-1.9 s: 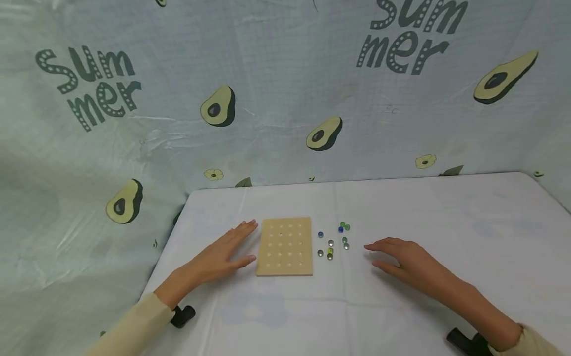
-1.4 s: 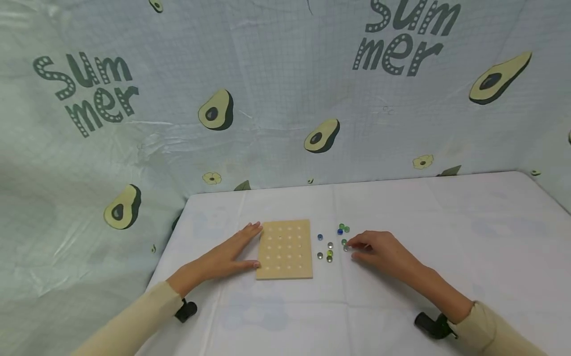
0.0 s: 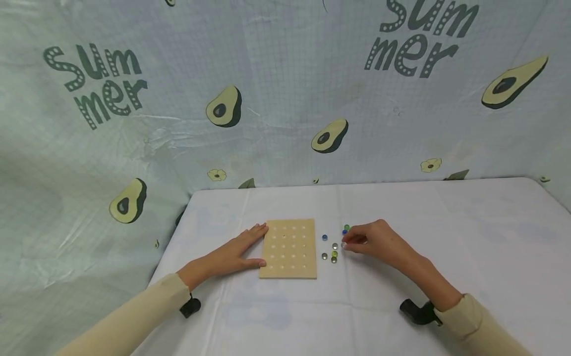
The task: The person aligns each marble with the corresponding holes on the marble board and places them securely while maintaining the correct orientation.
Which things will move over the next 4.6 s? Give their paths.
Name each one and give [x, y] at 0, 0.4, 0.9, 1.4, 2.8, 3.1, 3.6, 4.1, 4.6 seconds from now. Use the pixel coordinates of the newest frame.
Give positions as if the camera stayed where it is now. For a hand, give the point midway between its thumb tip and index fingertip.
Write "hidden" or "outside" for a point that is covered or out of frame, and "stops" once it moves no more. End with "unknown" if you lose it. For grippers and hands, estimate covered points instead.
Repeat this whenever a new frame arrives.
clear grey glass marble: [344, 244] [337, 241] [317, 236] [294, 229] [275, 227] stops
right hand: [341, 247] [334, 244] [313, 238] [290, 231] [270, 226] [271, 227] [287, 223] [329, 224] [347, 229]

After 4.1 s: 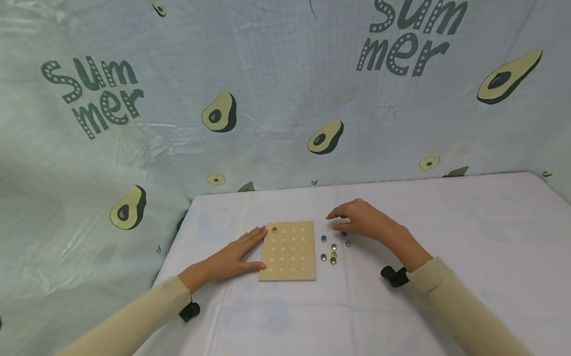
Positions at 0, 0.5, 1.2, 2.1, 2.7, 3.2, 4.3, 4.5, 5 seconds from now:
green glass marble: [350, 230] [350, 230] [350, 229] [348, 225] [343, 222] [338, 222] [319, 226] [315, 227] [308, 227]
right hand: [327, 226] [346, 230] [348, 231] [346, 226] [340, 224] [335, 226] [316, 228] [312, 229] [306, 229]

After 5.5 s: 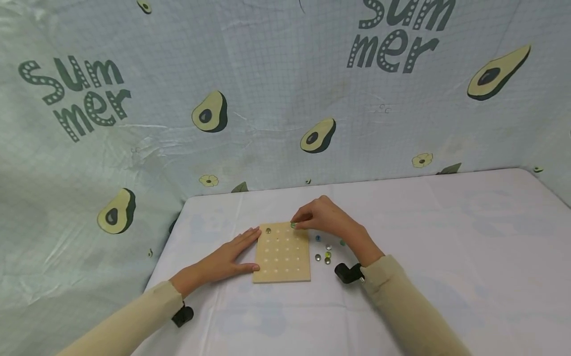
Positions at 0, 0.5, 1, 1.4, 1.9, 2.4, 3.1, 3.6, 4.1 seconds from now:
green glass marble: [294, 224] [287, 224] [281, 227] stops
right hand: [289, 227] [282, 226] [277, 228] [275, 230] [273, 230] [295, 225] [336, 230] stops

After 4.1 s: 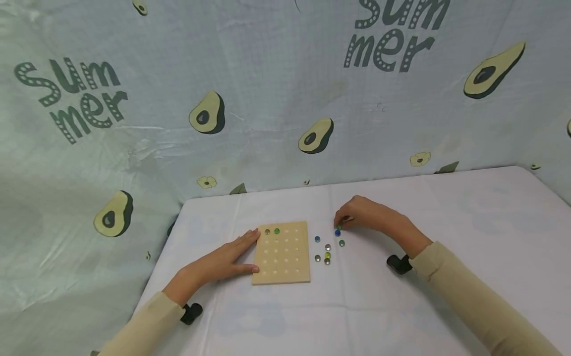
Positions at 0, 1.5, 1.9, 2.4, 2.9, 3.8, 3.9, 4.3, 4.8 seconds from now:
green glass marble: [338, 226] [327, 224] [317, 225] [302, 228] [295, 228] [291, 228] [290, 228] [288, 227] [286, 229]
right hand: [335, 230] [324, 227] [314, 228] [301, 231] [292, 230] [286, 230] [285, 230] [283, 228] [281, 229]

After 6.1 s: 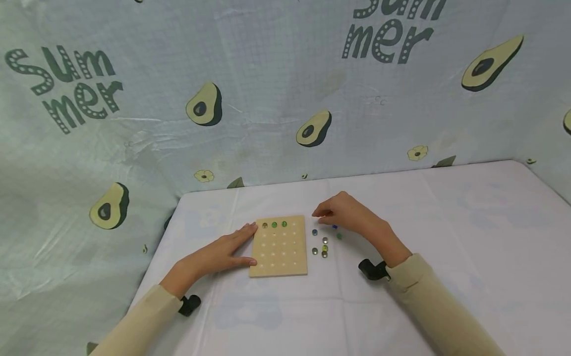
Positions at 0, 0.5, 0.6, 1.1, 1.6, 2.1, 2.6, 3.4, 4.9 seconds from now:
pale teal glass marble: [339, 236] [339, 236] [339, 236] [340, 236] [340, 236] [339, 232] [332, 227] [314, 218] [298, 215]
right hand: [313, 221] [334, 233] [336, 235] [337, 239] [337, 239] [336, 235] [329, 231] [311, 222] [295, 219]

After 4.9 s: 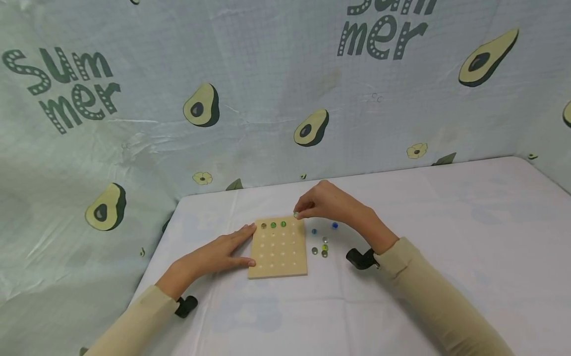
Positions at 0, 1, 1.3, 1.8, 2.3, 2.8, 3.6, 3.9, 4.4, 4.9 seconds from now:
right hand: [293, 218] [288, 219] [289, 219] [288, 220] [287, 222] [288, 224] [319, 222] [331, 226] stops

